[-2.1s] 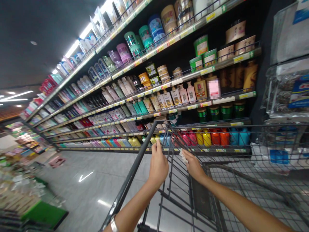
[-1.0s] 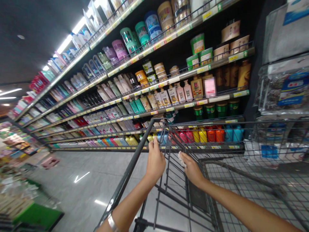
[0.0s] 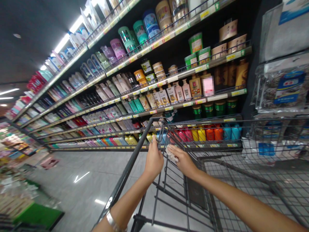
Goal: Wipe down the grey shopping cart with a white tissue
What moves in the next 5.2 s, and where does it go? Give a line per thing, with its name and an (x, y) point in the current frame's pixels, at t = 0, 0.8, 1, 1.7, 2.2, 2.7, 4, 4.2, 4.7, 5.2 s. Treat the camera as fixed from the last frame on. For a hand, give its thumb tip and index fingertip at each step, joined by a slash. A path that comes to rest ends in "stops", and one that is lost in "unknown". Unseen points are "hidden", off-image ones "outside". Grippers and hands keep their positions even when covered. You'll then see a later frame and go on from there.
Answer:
white tissue: (171, 153) (184, 164) (186, 163) (173, 155) (175, 161) (185, 169) (177, 160) (185, 169) stops
right hand: (179, 161)/(166, 149) (190, 166)/(183, 165) (191, 165)/(184, 163) (171, 159)/(172, 156) (179, 164)/(172, 160) (189, 168)/(184, 168) (181, 161)/(175, 162) (187, 166)/(183, 169) (189, 167)/(185, 168) (189, 168)/(186, 168)

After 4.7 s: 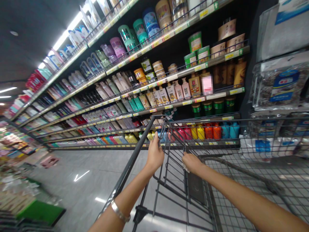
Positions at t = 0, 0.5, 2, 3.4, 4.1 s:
white tissue: (185, 166) (185, 164) (184, 167) (171, 165) (165, 164)
grey shopping cart: (205, 176) (204, 175) (204, 173) (189, 169) (185, 172)
left hand: (159, 147)/(156, 132) (160, 146)/(157, 131) (160, 145)/(158, 131) (149, 145)/(146, 134) (144, 147)/(139, 135)
right hand: (188, 163)/(184, 164) (188, 164)/(185, 164) (189, 169)/(181, 168) (177, 168)/(169, 169) (168, 165)/(165, 164)

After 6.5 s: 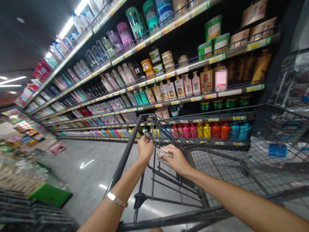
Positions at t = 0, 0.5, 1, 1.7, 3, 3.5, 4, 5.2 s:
white tissue: (163, 154) (167, 164) (178, 170) (163, 157) (156, 162) (166, 170) (165, 173) (154, 149)
right hand: (163, 158)/(158, 154) (173, 167)/(165, 164) (181, 175)/(179, 172) (164, 161)/(160, 159) (160, 163)/(153, 161) (169, 170)/(166, 170) (168, 177)/(164, 178) (159, 154)/(149, 146)

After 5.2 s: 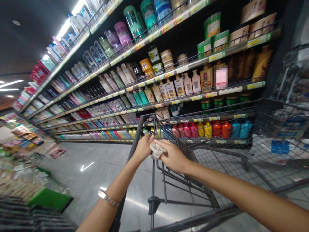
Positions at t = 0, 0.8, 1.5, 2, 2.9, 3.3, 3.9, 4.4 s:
white tissue: (157, 150) (166, 139) (159, 172) (159, 141) (169, 135) (166, 149) (165, 160) (165, 149)
left hand: (155, 136)/(155, 140) (156, 136)/(157, 143) (154, 137)/(159, 141) (155, 136)/(159, 143) (158, 139)/(159, 144) (158, 139)/(157, 145) (162, 142)/(159, 145) (162, 144)/(159, 144)
right hand: (162, 154)/(152, 147) (170, 141)/(162, 136) (163, 175)/(154, 174) (162, 142)/(155, 141) (169, 137)/(164, 135) (171, 153)/(160, 155) (170, 159)/(162, 165) (171, 149)/(161, 149)

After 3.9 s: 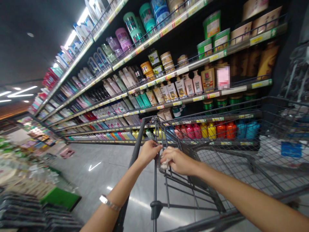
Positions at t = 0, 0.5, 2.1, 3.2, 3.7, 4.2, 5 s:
white tissue: (164, 164) (165, 152) (169, 142) (174, 146) (169, 149) (177, 149) (175, 152)
right hand: (170, 163)/(161, 169) (171, 152)/(161, 152) (172, 145)/(167, 145) (175, 148)/(171, 142) (174, 151)/(167, 147) (179, 148)/(175, 149) (179, 156)/(177, 159)

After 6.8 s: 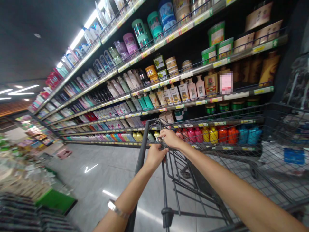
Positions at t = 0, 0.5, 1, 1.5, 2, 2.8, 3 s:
white tissue: (159, 137) (157, 138) (158, 143) (167, 157) (169, 131) (162, 130) (161, 127)
left hand: (167, 150)/(166, 151) (149, 137)/(165, 146) (145, 137)/(164, 147) (149, 137)/(164, 145) (165, 140)/(167, 148) (172, 151)/(171, 152) (173, 150)/(171, 152)
right hand: (164, 138)/(156, 140) (160, 136)/(153, 135) (163, 148)/(156, 153) (174, 159)/(162, 163) (170, 129)/(166, 126) (165, 134)/(159, 134) (164, 131)/(159, 131)

